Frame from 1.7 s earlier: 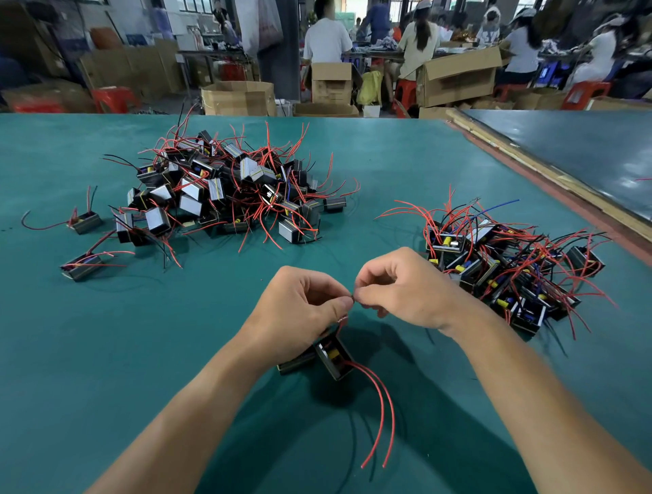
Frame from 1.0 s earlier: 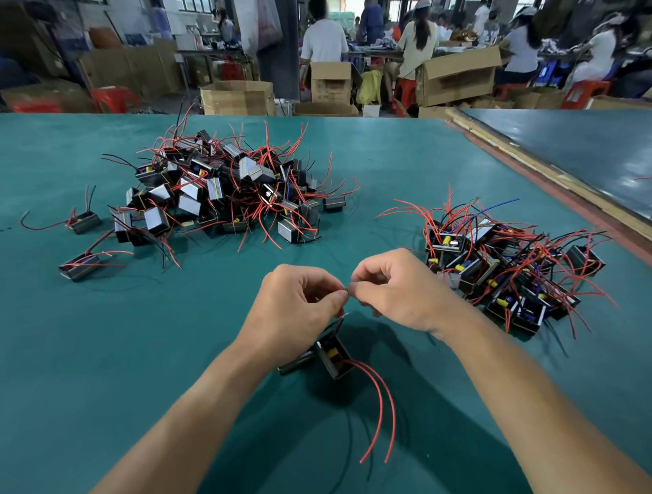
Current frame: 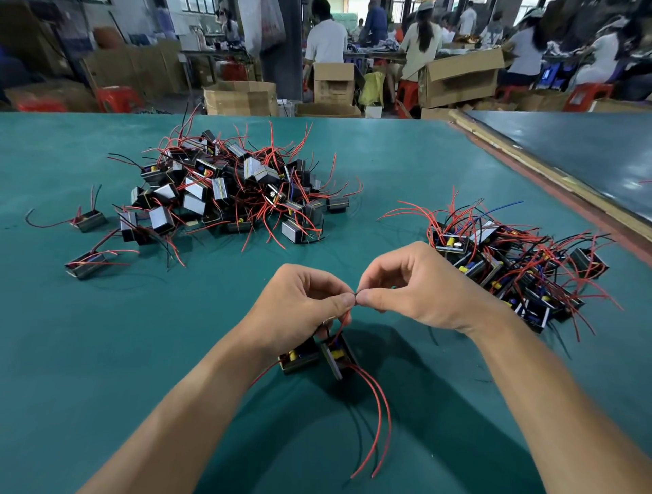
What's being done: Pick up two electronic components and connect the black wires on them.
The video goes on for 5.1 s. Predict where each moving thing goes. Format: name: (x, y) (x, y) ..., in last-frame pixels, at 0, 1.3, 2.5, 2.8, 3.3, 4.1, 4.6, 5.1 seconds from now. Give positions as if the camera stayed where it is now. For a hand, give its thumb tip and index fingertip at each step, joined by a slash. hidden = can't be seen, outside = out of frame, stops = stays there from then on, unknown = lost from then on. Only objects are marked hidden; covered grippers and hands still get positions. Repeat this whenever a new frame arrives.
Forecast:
left hand: (350, 299)/(355, 311) (349, 303)/(354, 313) (349, 303)/(352, 315) (349, 302)/(352, 314) (345, 297)/(347, 311) (343, 287)/(350, 298) stops
right hand: (353, 297)/(361, 300) (353, 297)/(353, 297) (357, 297)/(364, 307) (356, 304)/(363, 307) (354, 294)/(363, 307) (354, 282)/(355, 290) (352, 284)/(356, 291) (354, 287)/(360, 297)

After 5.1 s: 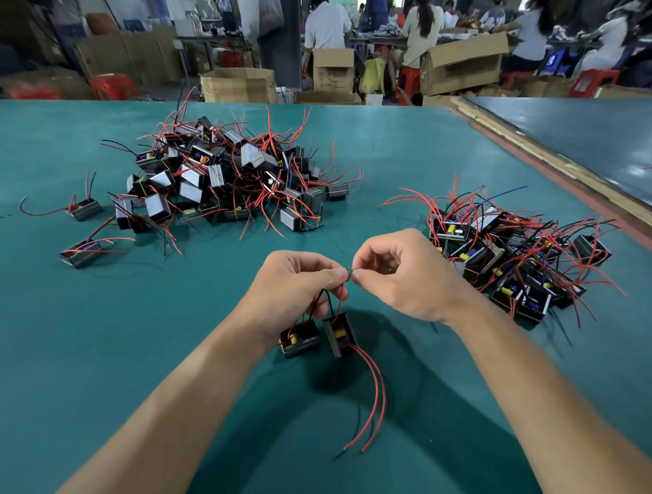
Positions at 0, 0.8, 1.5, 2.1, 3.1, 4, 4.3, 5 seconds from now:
black electronic component with wires: (300, 338) (300, 340) (298, 340) (294, 346) (294, 342) (293, 345) (373, 259) (415, 225)
black electronic component with long red wires: (340, 334) (335, 335) (332, 336) (332, 343) (331, 341) (329, 340) (399, 265) (417, 241)
left hand: (342, 274)/(346, 285) (340, 276)/(345, 283) (345, 283)/(349, 292) (342, 284)/(347, 294) (337, 272)/(344, 278) (352, 278)/(343, 275) (299, 233)/(290, 236) (209, 230)/(177, 220)
right hand: (353, 274)/(359, 284) (355, 272)/(359, 282) (349, 273)/(354, 285) (347, 285)/(346, 282) (344, 267)/(349, 271) (350, 272)/(355, 292) (426, 206)/(422, 221) (352, 274)/(352, 262)

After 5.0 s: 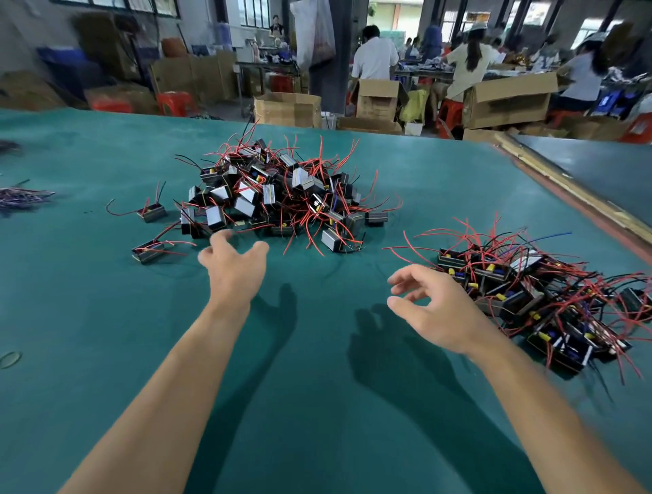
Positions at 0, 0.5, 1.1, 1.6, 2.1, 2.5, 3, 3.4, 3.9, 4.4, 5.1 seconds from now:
black electronic component with a blue wire: hidden hidden hidden hidden (213, 240) (318, 310) (320, 302) (322, 309) (332, 306) (344, 314) (336, 317)
black electronic component with red and black wires: hidden hidden hidden hidden hidden (363, 286) (388, 332) (392, 347) (404, 348) (405, 348) (409, 358)
left hand: (258, 242)/(231, 231) (238, 232)/(243, 237) (242, 225)/(246, 229) (223, 222)/(251, 231) (227, 235)/(231, 237) (354, 297)/(345, 321) (334, 288)/(319, 277) (319, 295)/(326, 296) (325, 293)/(326, 288) (334, 317)/(348, 314) (341, 291)/(311, 310)
right hand: (387, 299)/(389, 287) (391, 302)/(388, 307) (390, 301)/(386, 310) (390, 304)/(387, 313) (389, 305)/(387, 315) (384, 280)/(375, 303) (382, 305)/(389, 312) (384, 317)/(391, 322) (397, 318)/(403, 322) (395, 311)/(404, 308) (394, 328)/(385, 324)

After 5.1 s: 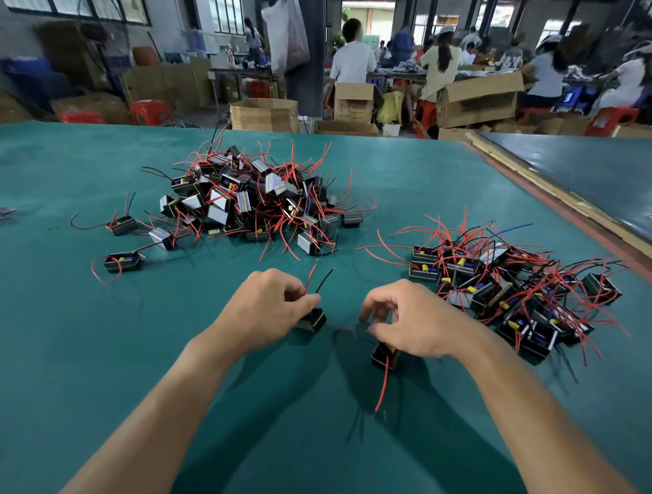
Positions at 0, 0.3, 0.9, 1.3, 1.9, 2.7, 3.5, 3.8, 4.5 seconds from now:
black electronic component with a blue wire: (312, 320) (315, 322) (319, 322) (321, 318) (324, 327) (319, 331) (316, 343) stops
black electronic component with red and black wires: (385, 355) (376, 335) (367, 336) (372, 332) (369, 329) stops
left hand: (316, 294)/(286, 315) (320, 297)/(307, 312) (320, 298)/(307, 289) (323, 300)/(327, 269) (326, 302)/(333, 292) (327, 296)/(335, 282) (325, 307)/(346, 288) (324, 304)/(341, 289) (319, 302)/(338, 285)
right hand: (370, 327)/(360, 323) (388, 304)/(371, 301) (359, 351)/(347, 347) (359, 306)/(357, 318) (368, 294)/(360, 295) (365, 300)/(364, 298) (365, 297)/(365, 295) (365, 298)/(363, 295) (362, 300)/(359, 301)

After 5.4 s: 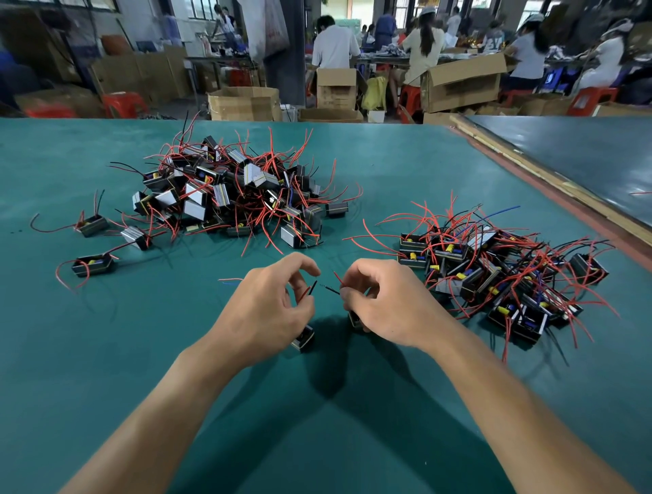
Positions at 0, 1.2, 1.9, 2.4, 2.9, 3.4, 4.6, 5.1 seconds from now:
left hand: (306, 299)/(321, 281) (313, 300)/(320, 286) (327, 295)/(326, 301) (325, 302)/(321, 310) (306, 290)/(306, 300) (324, 291)/(321, 301) (313, 275)/(304, 275) (308, 279)/(310, 269)
right hand: (343, 290)/(344, 297) (337, 292)/(343, 295) (332, 302)/(338, 308) (328, 308)/(337, 315) (340, 292)/(347, 296) (333, 300)/(344, 304) (340, 295)/(347, 300) (337, 286)/(342, 295)

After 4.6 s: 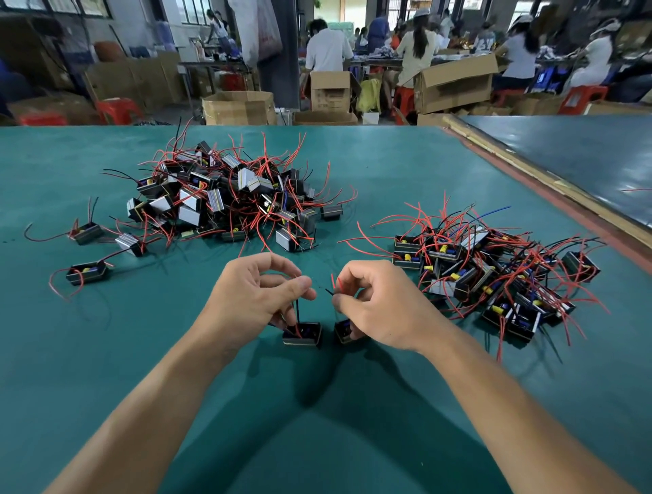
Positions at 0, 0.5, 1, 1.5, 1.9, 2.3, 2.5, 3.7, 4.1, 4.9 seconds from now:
black electronic component with a blue wire: (302, 334) (306, 338) (313, 338) (311, 332) (310, 331) (313, 333) (315, 335) (315, 342) (308, 340) (302, 347)
left hand: (307, 278)/(298, 278) (302, 282)/(304, 272) (317, 302)/(326, 299) (318, 294)/(334, 295) (320, 286)/(332, 296) (325, 292)/(333, 304) (328, 296)/(338, 309) (324, 296)/(331, 315) (327, 289)/(329, 299) (327, 314)/(332, 317)
right hand: (334, 298)/(341, 303) (331, 289)/(337, 297) (336, 291)/(335, 289) (331, 290)/(336, 300) (333, 286)/(338, 297) (336, 274)/(336, 276) (329, 284)/(324, 291) (329, 298)/(333, 292) (335, 292)/(336, 298) (328, 302)/(341, 315)

